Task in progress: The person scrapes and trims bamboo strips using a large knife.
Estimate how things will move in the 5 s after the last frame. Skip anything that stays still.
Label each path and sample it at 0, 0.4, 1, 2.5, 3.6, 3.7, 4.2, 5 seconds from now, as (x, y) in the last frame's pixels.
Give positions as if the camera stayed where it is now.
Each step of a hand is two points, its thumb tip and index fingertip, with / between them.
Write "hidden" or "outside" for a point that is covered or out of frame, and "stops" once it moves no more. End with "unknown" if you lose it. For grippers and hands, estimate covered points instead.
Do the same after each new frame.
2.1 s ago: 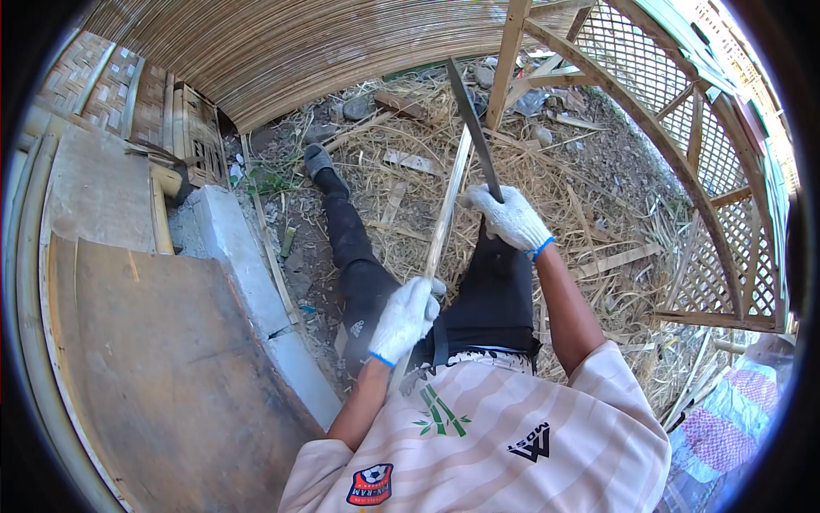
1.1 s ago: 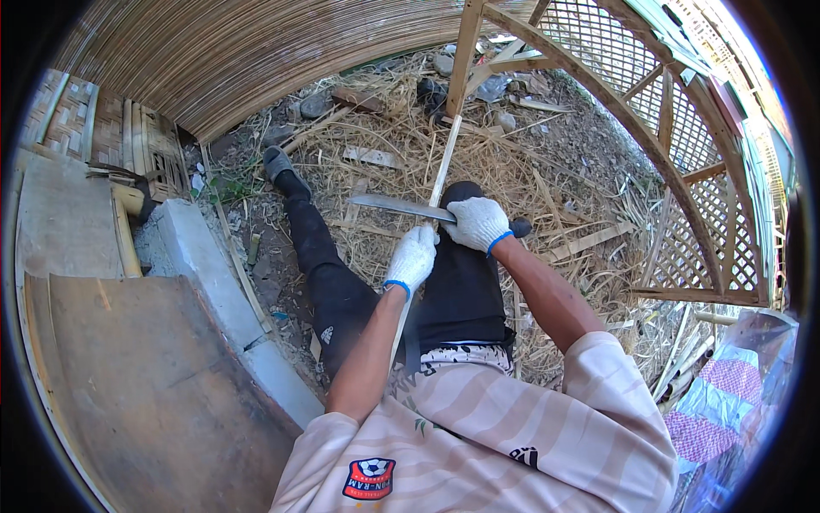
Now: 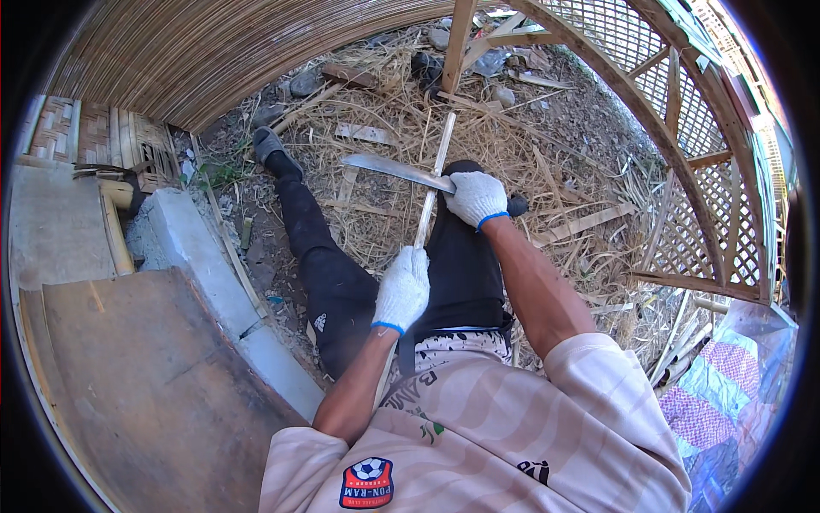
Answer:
large machete with black handle: (429, 180) (432, 158) (435, 173) (434, 139) (437, 138) (431, 143) (446, 136) (479, 55)
long pale bamboo strip: (418, 250) (414, 286) (413, 290) (419, 272) (416, 270) (410, 275) (404, 272) (380, 232)
left hand: (424, 253)/(421, 264) (416, 299)/(412, 308) (413, 308)/(424, 314) (411, 282)/(423, 299) (413, 291)/(423, 309) (408, 294)/(419, 311) (401, 292)/(412, 306) (362, 283)/(381, 308)
right hand: (449, 192)/(455, 191) (456, 179)/(463, 181) (457, 189)/(467, 191) (451, 168)/(458, 173) (454, 166)/(460, 169) (451, 168)/(459, 170) (464, 167)/(471, 173) (452, 80)/(437, 100)

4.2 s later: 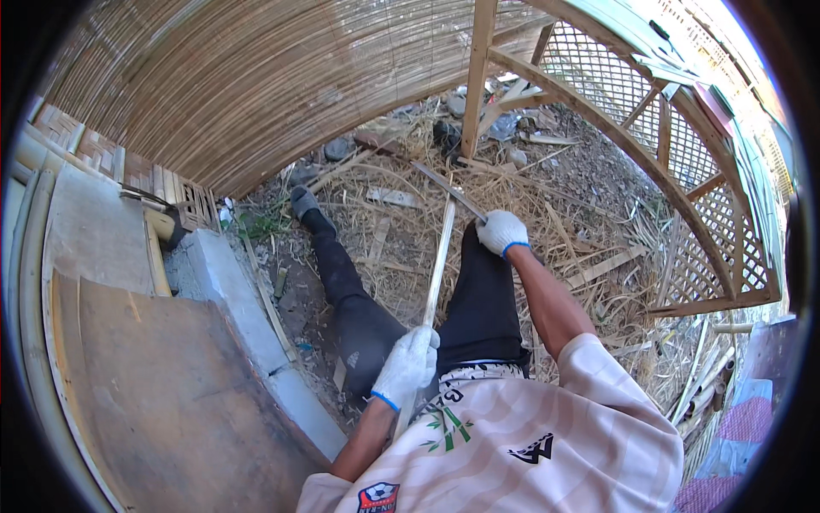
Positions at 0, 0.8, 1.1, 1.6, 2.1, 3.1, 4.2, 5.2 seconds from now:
large machete with black handle: (461, 200) (481, 127) (461, 170) (471, 261) (451, 268) (331, 269) (355, 283) (381, 282)
long pale bamboo strip: (429, 314) (410, 275) (247, 226) (147, 236) (115, 234) (318, 281) (292, 306) (300, 305)
left hand: (427, 332)/(436, 344) (395, 317)/(411, 338) (249, 250)/(277, 268) (87, 179)/(112, 167) (42, 224)/(55, 193) (213, 340)/(280, 319) (238, 391)/(292, 367) (260, 411)/(310, 387)
right hand: (477, 226)/(484, 231) (462, 150)/(452, 167) (448, 193)/(434, 212) (463, 270)/(451, 279) (441, 284)/(439, 285) (357, 300)/(362, 305) (377, 293)/(382, 299) (390, 304)/(398, 300)

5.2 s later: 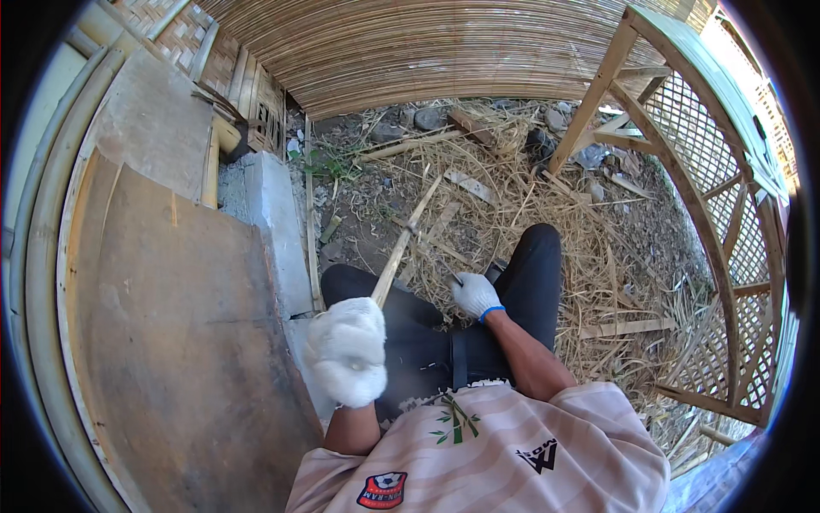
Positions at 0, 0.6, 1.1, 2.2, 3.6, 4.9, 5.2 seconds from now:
large machete with black handle: (442, 263) (448, 250) (545, 235) (507, 210) (520, 197) (490, 227) (495, 239)
long pale bamboo strip: (391, 269) (396, 277) (398, 314) (482, 289) (497, 283) (469, 285) (462, 290)
left hand: (310, 372)/(366, 356) (420, 378)/(413, 365) (307, 377)/(380, 242) (489, 301)/(465, 245) (490, 278)/(480, 232) (496, 290)/(474, 247) (489, 303)/(472, 263)
right hand: (444, 288)/(451, 286) (449, 273)/(460, 280) (459, 287)/(459, 270) (476, 330)/(451, 276) (484, 309)/(475, 263) (501, 360)/(488, 290) (497, 363)/(482, 283)

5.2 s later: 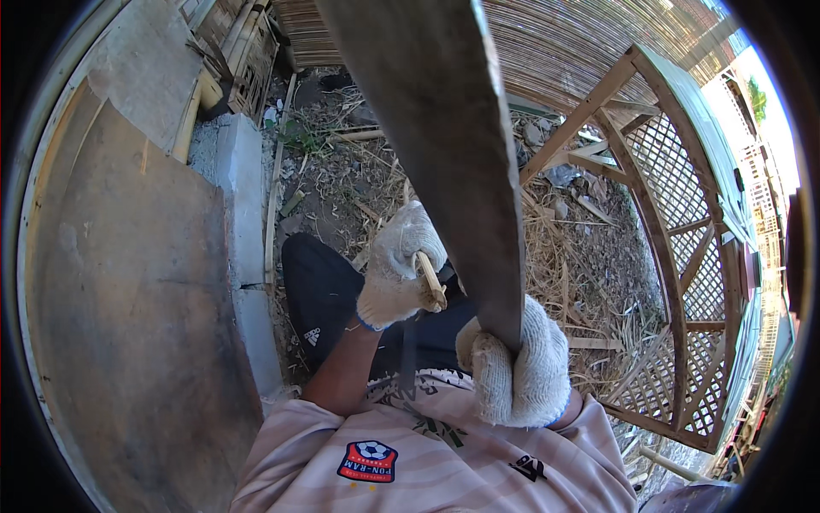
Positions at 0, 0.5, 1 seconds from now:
large machete with black handle: (477, 224) (416, 234) (407, 235)
left hand: (453, 291)/(441, 250) (442, 273)/(431, 230) (436, 283)/(421, 241)
right hand: (461, 348)/(459, 264) (457, 340)/(450, 263) (454, 333)/(456, 259)

